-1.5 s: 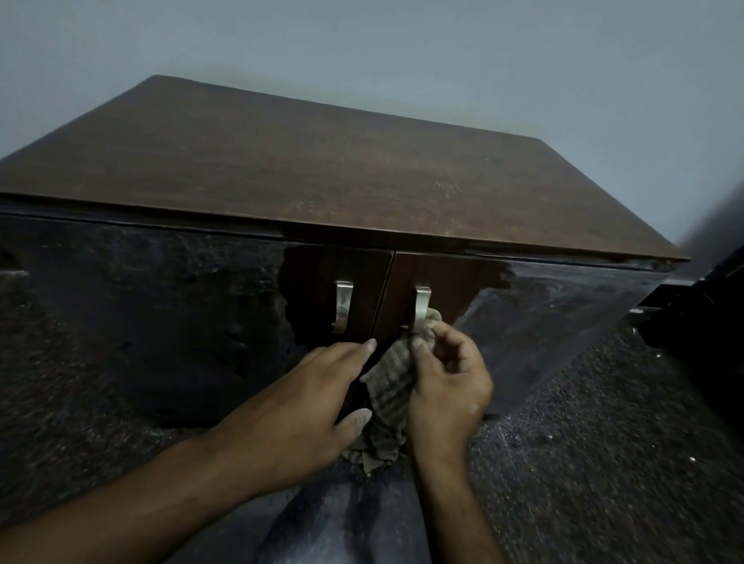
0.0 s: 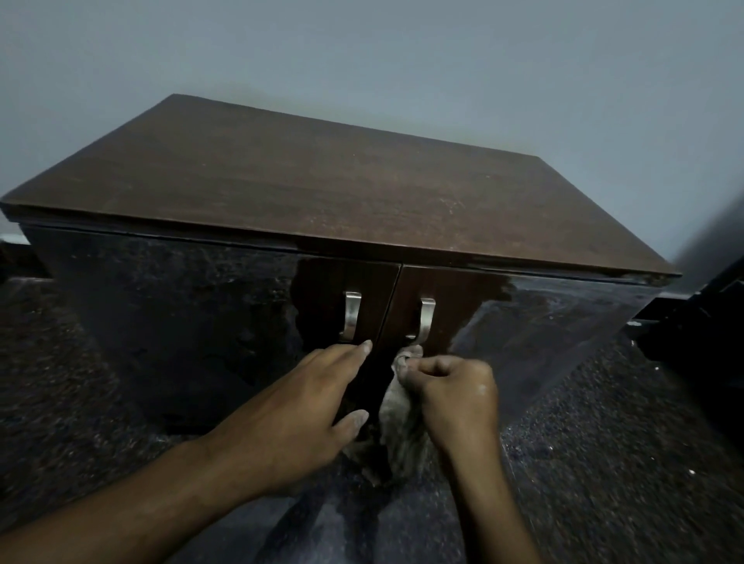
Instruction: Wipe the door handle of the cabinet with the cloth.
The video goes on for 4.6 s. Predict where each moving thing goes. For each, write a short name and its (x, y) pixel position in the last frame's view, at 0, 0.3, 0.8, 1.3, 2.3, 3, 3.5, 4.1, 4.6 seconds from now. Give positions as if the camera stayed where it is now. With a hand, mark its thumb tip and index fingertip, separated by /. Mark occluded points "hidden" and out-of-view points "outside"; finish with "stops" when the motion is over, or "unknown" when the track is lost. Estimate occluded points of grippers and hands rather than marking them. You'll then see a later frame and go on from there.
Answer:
striped checked cloth: (398, 419) (374, 386) (345, 371) (322, 388) (323, 415) (351, 371) (380, 365) (392, 395) (377, 398)
left hand: (379, 409)/(379, 324) (362, 369)/(375, 320) (325, 346)/(337, 325) (309, 340)/(317, 311) (303, 340)/(314, 323) (333, 342)/(337, 303) (331, 336)/(337, 306) (347, 332)/(348, 313) (337, 330)/(337, 314)
right hand: (405, 357)/(402, 363) (416, 302)/(415, 293) (369, 282)/(369, 271) (348, 314)/(350, 299) (358, 354)/(354, 343) (390, 299)/(383, 281) (445, 287)/(442, 280) (441, 332)/(440, 326) (420, 328)/(418, 318)

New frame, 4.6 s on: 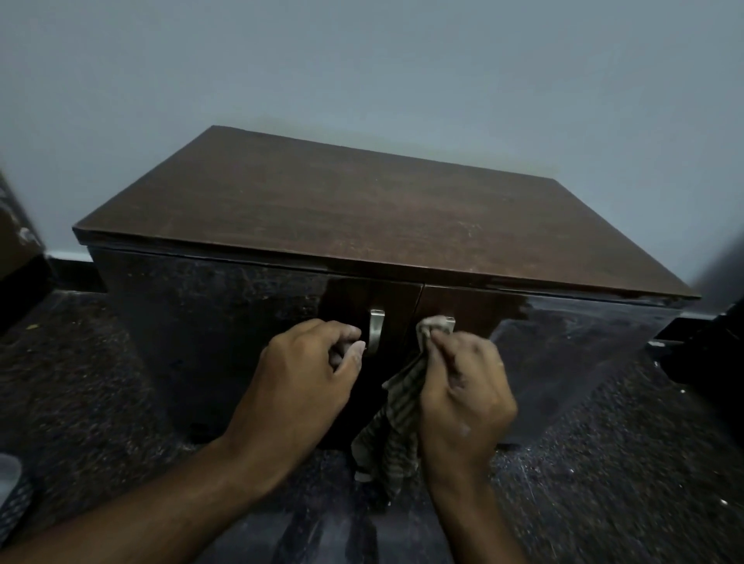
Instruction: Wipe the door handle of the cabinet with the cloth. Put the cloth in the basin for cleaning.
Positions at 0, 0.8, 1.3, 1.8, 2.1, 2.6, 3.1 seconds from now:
striped checked cloth: (399, 413) (401, 401) (376, 424) (405, 385) (393, 419) (386, 419) (174, 422)
left hand: (362, 346)/(362, 331) (356, 343)/(355, 315) (356, 349)/(361, 340) (388, 409)/(391, 407) (369, 386)/(386, 397) (381, 380)/(389, 394) (104, 448)/(163, 459)
right hand: (440, 345)/(438, 335) (452, 304)/(452, 298) (409, 308)/(403, 301) (437, 323)/(437, 317) (425, 410)/(426, 416) (383, 439)/(361, 409) (190, 444)/(163, 412)

